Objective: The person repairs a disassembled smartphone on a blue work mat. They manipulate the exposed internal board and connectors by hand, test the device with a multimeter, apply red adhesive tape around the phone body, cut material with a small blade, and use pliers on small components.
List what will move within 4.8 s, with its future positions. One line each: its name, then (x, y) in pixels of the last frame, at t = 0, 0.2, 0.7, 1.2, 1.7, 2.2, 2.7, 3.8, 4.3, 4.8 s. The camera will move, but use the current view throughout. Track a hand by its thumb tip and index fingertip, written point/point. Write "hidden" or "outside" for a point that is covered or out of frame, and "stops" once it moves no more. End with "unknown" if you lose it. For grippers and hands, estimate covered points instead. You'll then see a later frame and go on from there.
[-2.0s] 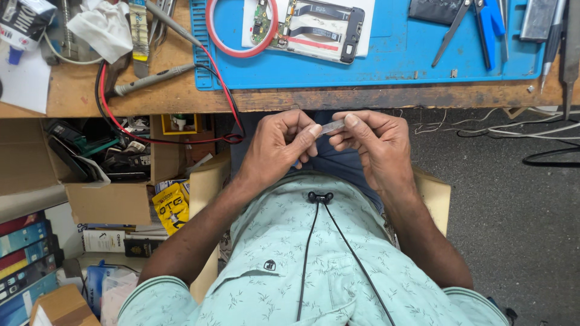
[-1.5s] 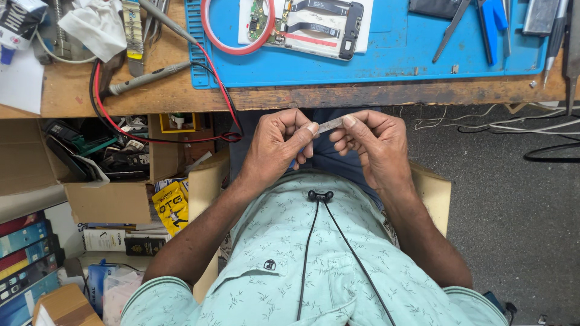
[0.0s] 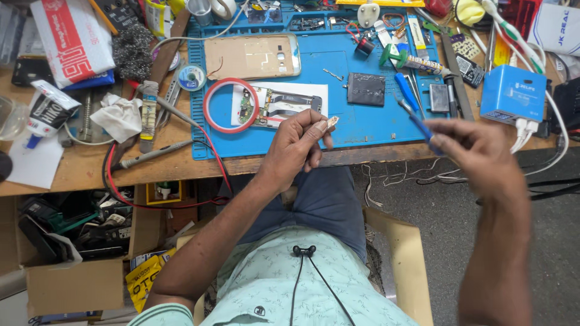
small blade with blue handle: (323, 129) (339, 158) (354, 175) (347, 165) (347, 167) (345, 168) (345, 174) (347, 185) (350, 191) (347, 187)
blue and black cutting pliers: (420, 125) (374, 163) (376, 183) (375, 183) (373, 184) (376, 192) (376, 200) (371, 206) (375, 216) (376, 205)
left hand: (327, 123)/(334, 132) (345, 138)/(351, 146) (361, 165)/(361, 172) (360, 160)/(363, 161) (359, 162)/(362, 164) (362, 166)/(359, 171) (359, 176)/(353, 178) (357, 186)/(355, 187) (365, 195)/(356, 199) (351, 187)/(355, 183)
right hand: (427, 142)/(423, 127) (380, 179)/(376, 167) (370, 191)/(356, 201) (365, 196)/(356, 202) (373, 198)/(362, 210) (377, 206)/(376, 202) (377, 212)/(367, 206) (372, 212)/(357, 205) (387, 219)/(363, 229) (376, 215)/(370, 210)

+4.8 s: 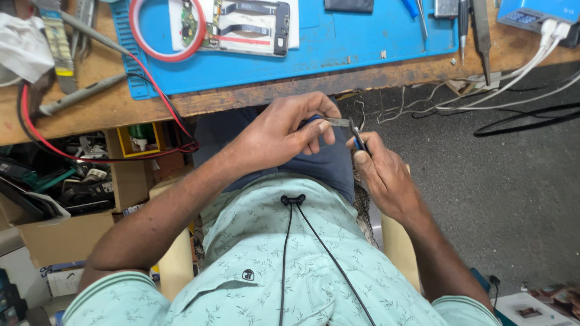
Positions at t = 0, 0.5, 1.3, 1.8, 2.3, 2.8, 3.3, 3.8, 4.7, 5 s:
small blade with blue handle: (324, 120) (273, 103) (269, 103) (272, 109) (277, 119) (254, 128) stops
blue and black cutting pliers: (358, 140) (364, 130) (322, 129) (303, 129) (306, 136) (301, 134) (291, 133) (293, 134) (293, 137) (295, 138)
left hand: (328, 121)/(334, 116) (270, 117)/(284, 99) (262, 120)/(270, 104) (262, 126)/(271, 113) (268, 131)/(275, 123) (234, 139)/(215, 108) (266, 124)/(270, 126) (268, 125)/(273, 124) (268, 124)/(274, 126) (273, 126)/(278, 130)
right hand: (359, 152)/(354, 146) (361, 141)/(350, 127) (324, 135)/(316, 134) (310, 129)/(295, 140) (312, 136)/(299, 152) (307, 138)/(298, 154) (292, 142)/(289, 144) (293, 142)/(290, 147) (292, 146)/(294, 148) (293, 149)/(296, 154)

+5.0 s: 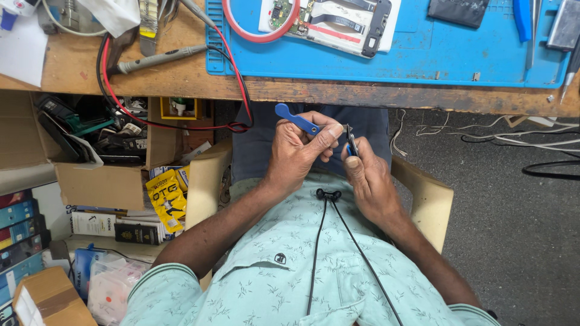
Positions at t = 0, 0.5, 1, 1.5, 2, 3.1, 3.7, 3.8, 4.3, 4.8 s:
small blade with blue handle: (311, 128) (312, 132) (305, 134) (297, 131) (300, 132) (299, 131) (299, 133) (299, 134) (305, 142) (309, 141)
blue and black cutting pliers: (352, 145) (349, 154) (343, 150) (339, 138) (337, 145) (333, 141) (335, 153) (336, 154) (341, 159) (343, 161)
left hand: (336, 130)/(337, 133) (335, 136)/(343, 132) (331, 135)/(330, 134) (322, 126)/(321, 127) (319, 135)/(321, 135) (320, 127)/(319, 132) (317, 133)/(321, 135) (318, 134)/(322, 136) (324, 143)/(325, 148) (328, 145)/(327, 151)
right hand: (349, 156)/(346, 160) (353, 163)/(336, 158) (338, 156)/(340, 160) (328, 145)/(344, 142) (332, 155)/(337, 157) (326, 149)/(337, 148) (343, 154)/(323, 162) (342, 155)/(327, 165) (346, 165)/(337, 176) (348, 170)/(335, 174)

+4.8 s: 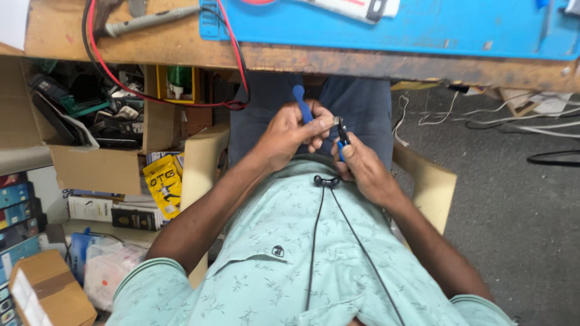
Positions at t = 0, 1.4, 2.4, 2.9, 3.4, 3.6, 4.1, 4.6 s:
small blade with blue handle: (308, 116) (335, 86) outside outside outside outside stops
blue and black cutting pliers: (343, 139) (488, 7) stops
roll of red adhesive tape: (258, 2) (258, 2) outside outside outside outside outside outside
left hand: (327, 120)/(326, 127) (319, 89)/(322, 81) outside outside outside outside outside outside
right hand: (347, 147)/(334, 153) (374, 83)/(376, 82) outside outside outside outside stops

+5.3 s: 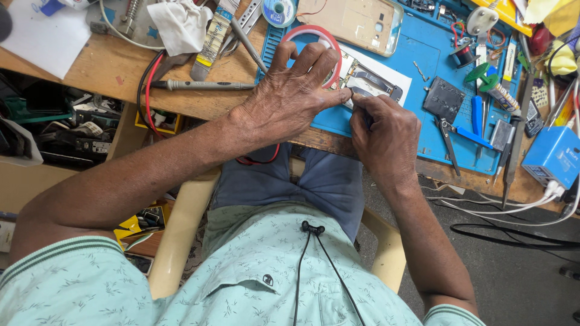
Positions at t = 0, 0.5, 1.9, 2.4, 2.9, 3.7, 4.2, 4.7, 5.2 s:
small blade with blue handle: (364, 115) (365, 117) (368, 122) (366, 120) (367, 121) (434, 139) (476, 150) stops
roll of red adhesive tape: (311, 55) (311, 56) (309, 74) (308, 71) (326, 44) (367, 80) (377, 87) (383, 85) hidden
left hand: (323, 99)/(340, 90) (324, 98)/(345, 88) (335, 70)/(344, 62) (337, 75)/(343, 71) (387, 23)/(372, 13) (360, 73)/(381, 56) (358, 87)/(397, 78) (367, 99)/(388, 90) (364, 82)/(360, 75)
right hand: (355, 109)/(355, 98) (360, 113)/(358, 101) (364, 122)/(368, 120) (362, 119)/(368, 117) (370, 120)/(373, 118) (420, 103)/(417, 87) (409, 100)/(397, 97) (405, 99)/(398, 106) (393, 101)/(394, 107)

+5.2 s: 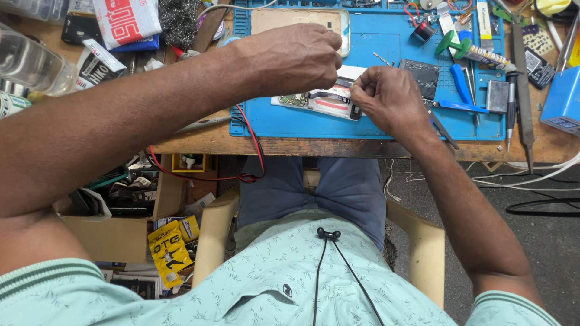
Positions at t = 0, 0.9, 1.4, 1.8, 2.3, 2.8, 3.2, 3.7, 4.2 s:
small blade with blue handle: (428, 114) (428, 114) (428, 114) (428, 114) (428, 114) (428, 114) (428, 114) (415, 105) (412, 109)
left hand: (312, 81)/(307, 77) (313, 77)/(305, 73) (313, 74)/(304, 70) (313, 76)/(304, 71) (313, 73)/(306, 69) (312, 69)/(310, 60) (305, 69)/(303, 63) (302, 81)/(306, 65) (307, 76)/(308, 69)
right hand: (355, 91)/(360, 95) (348, 90)/(356, 94) (349, 89)/(355, 93) (358, 86)/(361, 82) (367, 100)/(341, 89) (350, 95)/(322, 82) (428, 102)/(429, 88) (413, 117)/(417, 108) (410, 114)/(416, 106)

